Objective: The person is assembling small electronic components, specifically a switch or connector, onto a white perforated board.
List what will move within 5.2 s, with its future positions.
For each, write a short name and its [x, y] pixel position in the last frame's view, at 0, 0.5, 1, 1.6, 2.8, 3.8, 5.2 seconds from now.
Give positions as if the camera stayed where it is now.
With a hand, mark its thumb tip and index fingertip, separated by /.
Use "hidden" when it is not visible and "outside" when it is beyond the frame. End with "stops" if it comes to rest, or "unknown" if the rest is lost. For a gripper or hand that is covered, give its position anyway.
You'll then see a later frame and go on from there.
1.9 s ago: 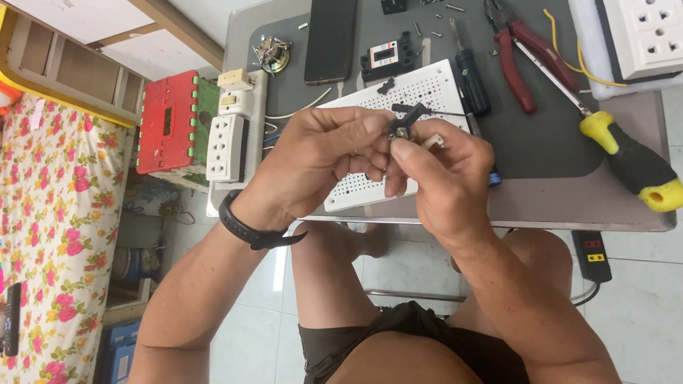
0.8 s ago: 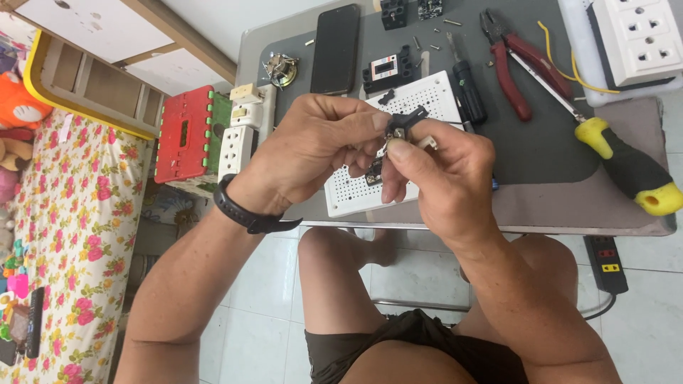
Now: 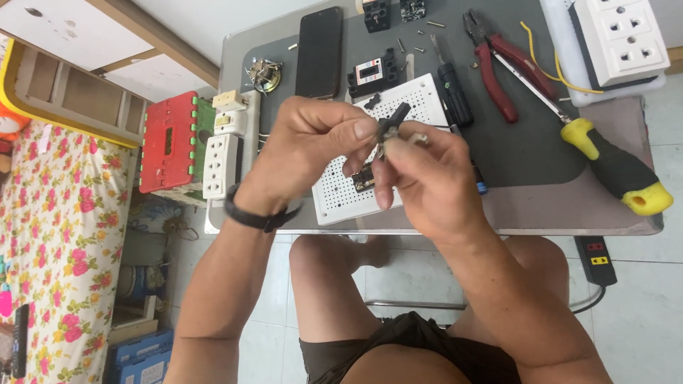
black switch mechanism with metal contacts: [390, 126] [382, 162] [352, 153] [341, 146] [378, 107] [370, 141] [386, 167]
left hand: [370, 129]/[381, 141] [375, 186]/[397, 148] [351, 172]/[365, 149] [344, 155]/[356, 127] [371, 146]/[355, 68] [364, 150]/[368, 153] [375, 174]/[366, 164]
right hand: [387, 146]/[413, 174] [399, 163]/[386, 177] [382, 132]/[352, 141] [352, 158]/[365, 133] [393, 126]/[384, 109] [383, 153]/[380, 148] [405, 163]/[399, 155]

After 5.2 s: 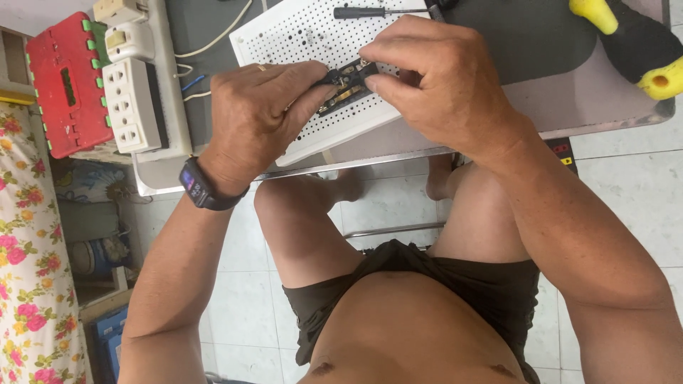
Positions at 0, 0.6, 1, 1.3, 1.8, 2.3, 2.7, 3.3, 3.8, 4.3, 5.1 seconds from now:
black switch mechanism with metal contacts: [348, 76] [343, 76] [343, 74] [341, 75] [346, 64] [348, 64] [349, 59] [327, 66] [327, 63] [329, 63] [328, 57]
black switch base with brass strips: [344, 97] [344, 97] [344, 97] [344, 97] [344, 97] [344, 97] [344, 97] [344, 97] [346, 80] stops
left hand: [334, 87]/[321, 73] [323, 85]/[312, 77] [324, 92]/[316, 77] [322, 78]/[310, 81] [326, 75]/[325, 51] [332, 72]/[334, 54] [332, 67]/[337, 50] [312, 93]/[303, 68] [329, 99]/[321, 87] [274, 100]/[278, 89] [335, 70]/[289, 99]
right hand: [373, 66]/[364, 56] [371, 68]/[360, 57] [367, 63]/[357, 56] [364, 74]/[354, 59] [371, 67]/[343, 35] [371, 75]/[343, 39] [368, 69]/[338, 52] [338, 58]/[339, 56] [342, 53]/[341, 52] stops

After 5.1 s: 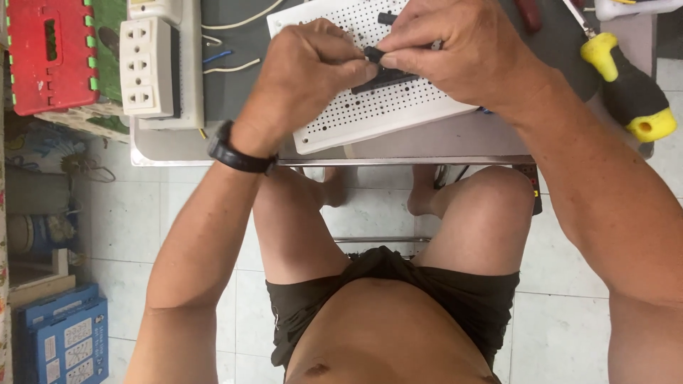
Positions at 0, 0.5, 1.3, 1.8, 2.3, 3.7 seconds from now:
black switch mechanism with metal contacts: [372, 55] [385, 49] [397, 65] [398, 44] [368, 42] [358, 47]
black switch base with brass strips: [383, 80] [383, 80] [386, 78] [379, 69] [376, 69] [368, 73]
left hand: [376, 69]/[330, 87] [381, 56]/[383, 50] [390, 81]/[388, 50] [360, 56]/[381, 33] [351, 58]/outside [356, 58]/[352, 58]
right hand: [380, 54]/[384, 51] [381, 53]/[385, 50] [418, 54]/[406, 50] [406, 56]/[395, 19] [384, 42]/[368, 36] [378, 37]/[389, 47]

